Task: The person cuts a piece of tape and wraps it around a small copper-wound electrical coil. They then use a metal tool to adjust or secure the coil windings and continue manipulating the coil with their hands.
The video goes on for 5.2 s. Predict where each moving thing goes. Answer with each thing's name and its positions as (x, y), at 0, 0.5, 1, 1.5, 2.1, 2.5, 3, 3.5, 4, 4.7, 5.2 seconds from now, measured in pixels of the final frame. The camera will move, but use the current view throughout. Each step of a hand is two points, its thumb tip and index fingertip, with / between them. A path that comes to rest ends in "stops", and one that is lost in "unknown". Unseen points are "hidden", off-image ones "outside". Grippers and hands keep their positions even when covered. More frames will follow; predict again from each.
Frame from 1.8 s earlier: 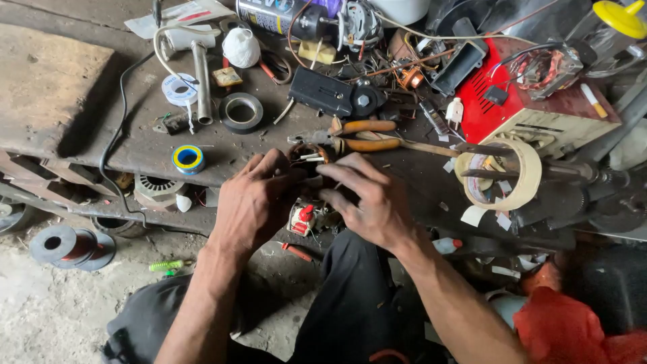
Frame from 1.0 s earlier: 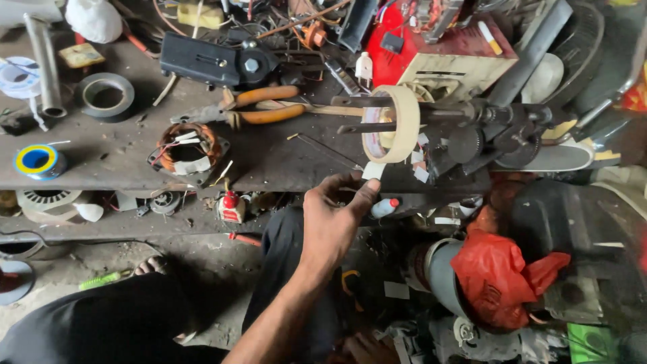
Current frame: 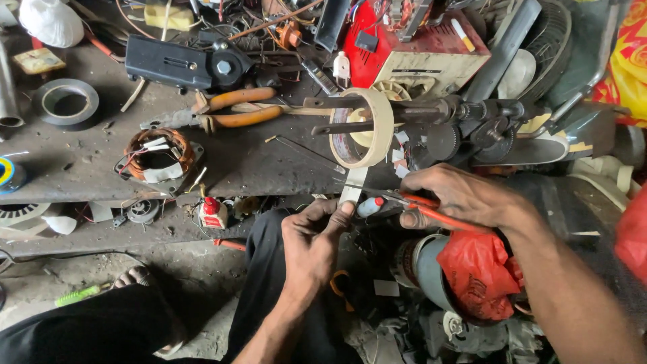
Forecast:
orange-handled scissors: (414, 205) (415, 205) (420, 222) (433, 222) (411, 199) (408, 195) (398, 187) (366, 167) (362, 162) stops
small piece of masking tape: (350, 197) (332, 224) (304, 197) stops
small piece of masking tape: hidden hidden hidden (347, 170) (347, 192) (348, 190) (276, 210) (276, 201) (269, 200) (244, 200) (220, 201)
left hand: (356, 204)/(358, 218) (337, 228)/(339, 234) (306, 193)/(296, 199) (352, 171)/(350, 166) (353, 195)/(356, 208) (354, 196)/(356, 209) (284, 212)/(286, 220) (283, 196)/(272, 197) (270, 206)/(275, 218) (12, 130)/(12, 120) (61, 156)/(64, 138)
right hand: (428, 212)/(408, 202) (436, 219)/(404, 206) (451, 239)/(419, 211) (431, 230)/(424, 235) (421, 205)/(410, 191) (444, 200)/(397, 176) (395, 206)/(402, 185) (377, 172)/(382, 159) (347, 198)/(351, 189) (226, 186)/(230, 169) (132, 138)/(129, 123)

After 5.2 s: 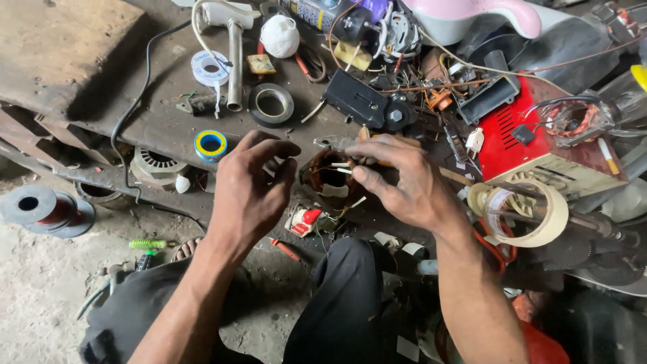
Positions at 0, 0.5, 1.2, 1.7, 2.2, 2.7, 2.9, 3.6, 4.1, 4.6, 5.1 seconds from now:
left hand: (293, 164)/(300, 151) (326, 183)/(329, 169) (332, 178)/(326, 178) (318, 199)/(301, 174) (330, 180)/(329, 183) (317, 208)/(322, 166) (326, 198)/(325, 182) (302, 204)/(308, 189) (320, 193)/(320, 193) (320, 193)/(320, 196) (327, 197)/(324, 195)
right hand: (354, 171)/(345, 153) (342, 170)/(338, 166) (340, 181)/(339, 170) (348, 174)/(348, 171) (347, 184)/(345, 176) (350, 186)/(347, 181) (353, 184)/(351, 180) (343, 190)/(342, 189) (342, 193)/(341, 196) (342, 195)/(337, 178) (347, 196)/(341, 193)

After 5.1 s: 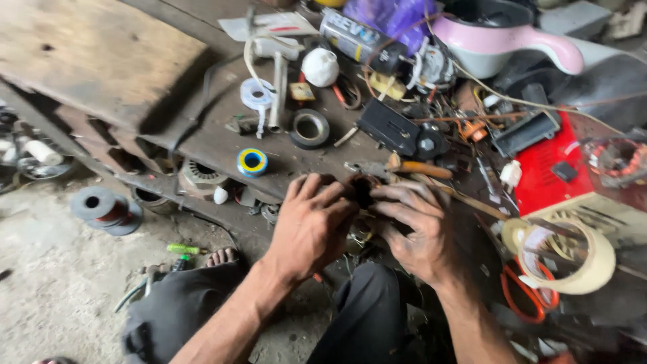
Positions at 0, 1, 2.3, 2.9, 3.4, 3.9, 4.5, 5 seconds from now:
left hand: (355, 215)/(352, 213) (356, 216)/(356, 211) (371, 216)/(361, 204) (367, 217)/(362, 208) (364, 218)/(359, 214) stops
right hand: (374, 217)/(369, 213) (376, 211)/(371, 199) (389, 227)/(388, 222) (384, 218)/(384, 215) (378, 213)/(378, 213) (377, 212)/(376, 215) (362, 237)/(363, 241) (376, 223)/(376, 225)

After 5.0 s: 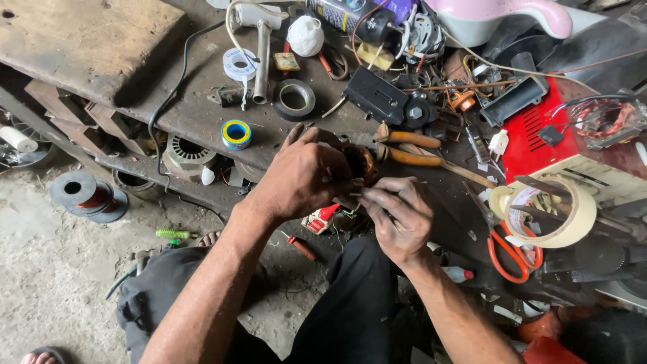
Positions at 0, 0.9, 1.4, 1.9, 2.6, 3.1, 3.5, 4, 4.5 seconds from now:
left hand: (348, 191)/(346, 185) (344, 191)/(345, 184) (317, 199)/(318, 164) (328, 207)/(324, 181) (342, 186)/(332, 183) (338, 179)/(328, 183) (346, 193)/(348, 181) (340, 188)/(348, 177) (349, 193)/(349, 187)
right hand: (361, 194)/(361, 195) (357, 183)/(359, 182) (353, 182)/(352, 185) (352, 182)/(351, 185) (355, 183)/(350, 184) (354, 183)/(350, 186) (354, 183)/(353, 190) (357, 190)/(356, 181) (382, 191)/(378, 189)

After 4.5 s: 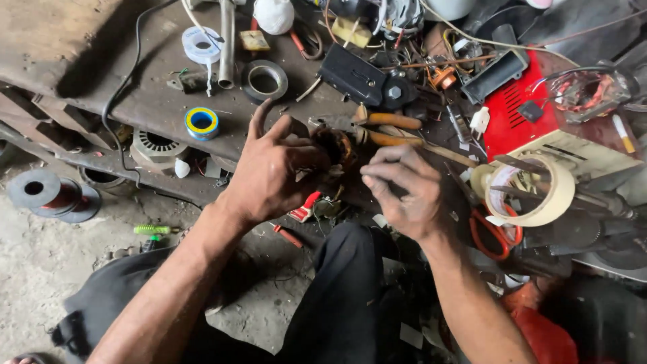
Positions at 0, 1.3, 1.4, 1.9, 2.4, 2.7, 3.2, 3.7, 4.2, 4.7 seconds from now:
left hand: (327, 180)/(327, 174) (329, 180)/(327, 173) (329, 180)/(327, 174) (325, 178)/(326, 173) (330, 182)/(324, 178) (333, 182)/(324, 178) (327, 184)/(324, 178) (315, 207)/(299, 166) (309, 180)/(307, 171) (326, 177)/(326, 171)
right hand: (360, 177)/(356, 175) (344, 182)/(343, 180) (345, 180)/(341, 183) (339, 176)/(342, 180) (340, 178)/(348, 168) (348, 171)/(349, 169) (330, 178)/(332, 169) (329, 175)/(329, 171) (329, 174)/(327, 170) (330, 186)/(330, 176)

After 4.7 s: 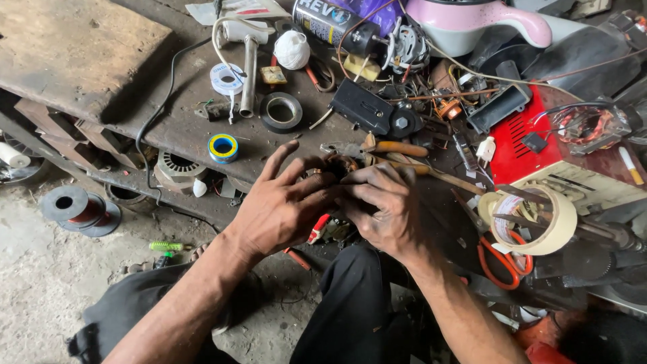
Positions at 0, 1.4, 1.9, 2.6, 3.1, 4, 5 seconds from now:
small piece of masking tape: hidden hidden (369, 261) (343, 199) (346, 192) stops
left hand: (334, 198)/(335, 192) (331, 199)/(334, 189) (319, 201)/(332, 194) (322, 200)/(331, 192) (338, 204)/(334, 194) (337, 203)/(331, 192) (335, 200)/(331, 194)
right hand: (338, 207)/(338, 197) (387, 252)/(404, 250) (370, 264)/(385, 251) (342, 199)/(344, 193) (345, 197)/(357, 185) (343, 190)/(344, 186) (340, 194)/(343, 185)

